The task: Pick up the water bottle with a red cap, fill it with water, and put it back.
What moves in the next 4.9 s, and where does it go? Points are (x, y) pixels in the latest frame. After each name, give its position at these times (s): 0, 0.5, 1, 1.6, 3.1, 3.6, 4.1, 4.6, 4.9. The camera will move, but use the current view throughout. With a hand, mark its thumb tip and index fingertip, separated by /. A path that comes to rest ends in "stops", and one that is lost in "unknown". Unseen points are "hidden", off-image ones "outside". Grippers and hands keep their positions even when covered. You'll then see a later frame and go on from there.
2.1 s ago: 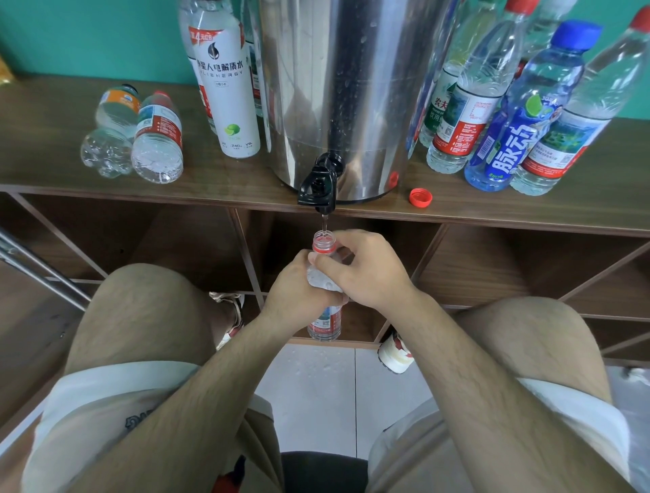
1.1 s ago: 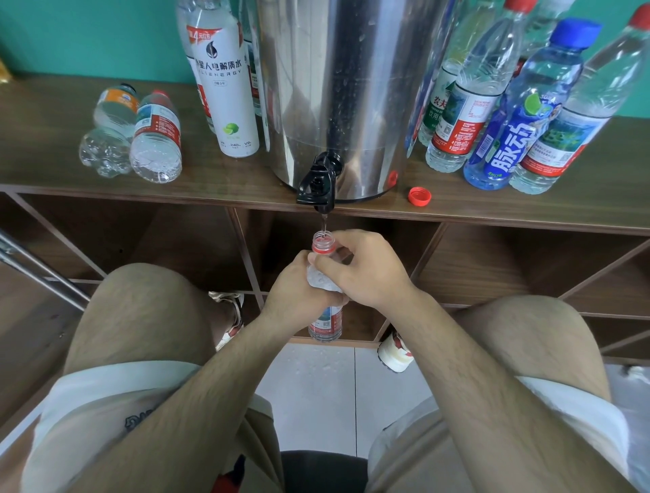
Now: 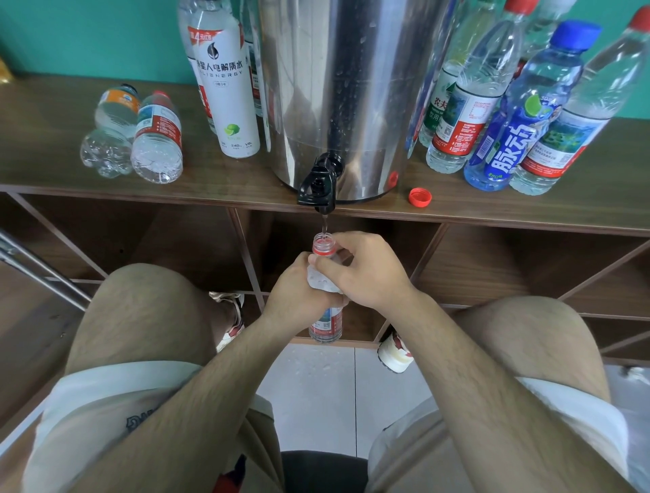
clear water bottle with red label: (325, 290) (323, 286) (318, 278) stops
black dispenser tap lever: (316, 188) (316, 188) (316, 188) (316, 188) (330, 190) stops
left hand: (346, 290)/(328, 258) (345, 287)/(325, 255) (344, 275)/(317, 249) (341, 276)/(317, 250) (344, 274)/(317, 246) (345, 277)/(319, 250) stops
right hand: (313, 254)/(316, 248) (312, 251)/(315, 243) (310, 242)/(315, 234) (341, 222)/(351, 209) (343, 199)/(329, 183) stops

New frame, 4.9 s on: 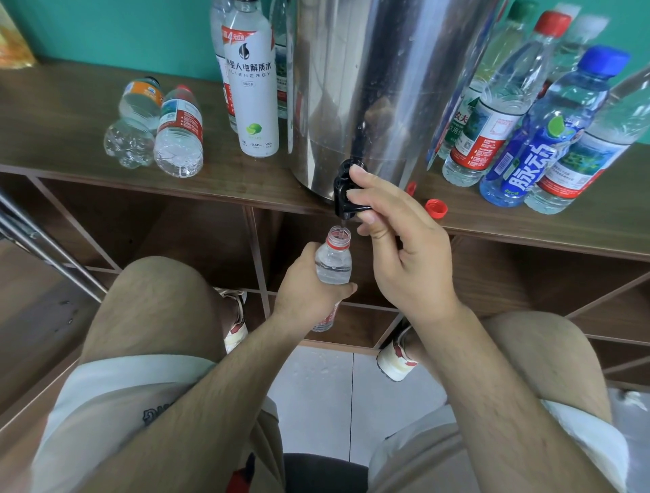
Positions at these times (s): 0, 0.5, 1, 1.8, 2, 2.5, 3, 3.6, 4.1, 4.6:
clear water bottle with red label: (331, 278) (331, 278) (331, 278) (331, 275) (330, 277) (335, 280) (335, 290) (338, 297) (349, 302) (363, 318)
red bottle cap: (436, 208) (436, 208) (436, 208) (436, 208) (438, 205) (388, 245) (362, 259) (366, 265) (381, 271) (389, 275)
black dispenser tap lever: (350, 195) (351, 195) (350, 192) (348, 151) stops
left hand: (356, 283)/(333, 255) (357, 282)/(332, 254) (355, 282)/(332, 250) (355, 282)/(333, 251) (354, 284)/(331, 254) (355, 288)/(334, 257) (348, 302)/(339, 273) (350, 308)/(343, 279) (362, 311)/(361, 286) (388, 328)/(378, 294)
right hand: (369, 206)/(352, 188) (370, 205)/(353, 189) (383, 210)/(358, 187) (437, 197)/(440, 185) (431, 206)/(456, 188) (379, 260)/(381, 228) (364, 267)/(351, 246) (355, 268)/(365, 262) (360, 263)/(381, 267) (359, 259)/(404, 277)

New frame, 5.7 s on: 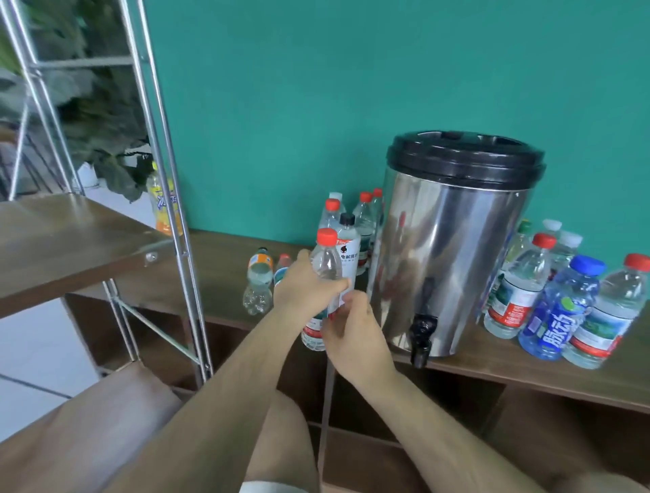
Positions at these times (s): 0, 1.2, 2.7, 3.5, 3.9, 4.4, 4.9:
clear water bottle with red label: (322, 292) (336, 250) (338, 258) stops
red bottle cap: (327, 237) (340, 211) (346, 218) (346, 218) (346, 218) (346, 218) hidden
clear water bottle with red label: (281, 272) (281, 272) (379, 444) (383, 464) (386, 423) (392, 415) (397, 408)
red bottle cap: (284, 258) (284, 258) (435, 419) (443, 402) (492, 360) (484, 357) (484, 357)
white-label bottle with black cap: (347, 254) (357, 237) (361, 255) stops
left hand: (348, 282)/(321, 264) (325, 268)/(327, 246) (412, 478)/(400, 427) (410, 473)/(431, 437) (421, 439)/(406, 394) (424, 427)/(404, 380) (426, 423)/(407, 373)
right hand: (327, 322)/(342, 300) (328, 272)/(355, 248) (437, 381)/(439, 401) (439, 378)/(432, 361) (473, 352)/(489, 352) (487, 341)/(491, 338) (418, 328)/(414, 314)

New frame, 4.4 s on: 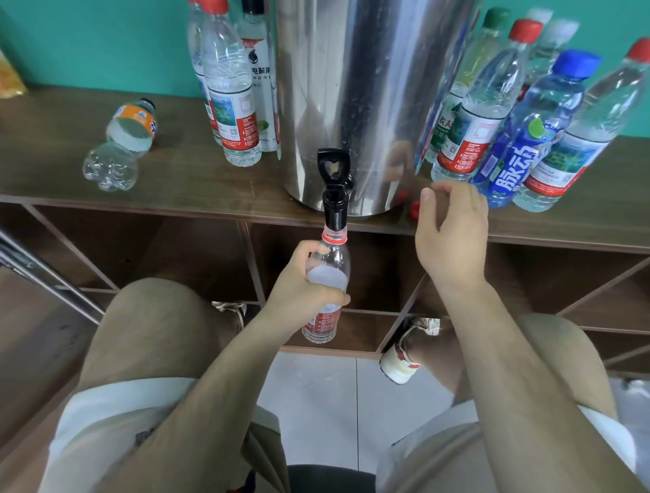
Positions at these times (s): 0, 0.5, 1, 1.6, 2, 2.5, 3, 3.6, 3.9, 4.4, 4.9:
black dispenser tap lever: (333, 166) (334, 168) (326, 207) stops
right hand: (429, 192)/(435, 188) (329, 178)/(325, 159) (351, 219)/(345, 182) (376, 215)/(374, 234) (316, 263)/(326, 241) (318, 269)/(327, 253) (314, 273)/(323, 254) (316, 272)/(327, 260) (313, 264)/(324, 258) stops

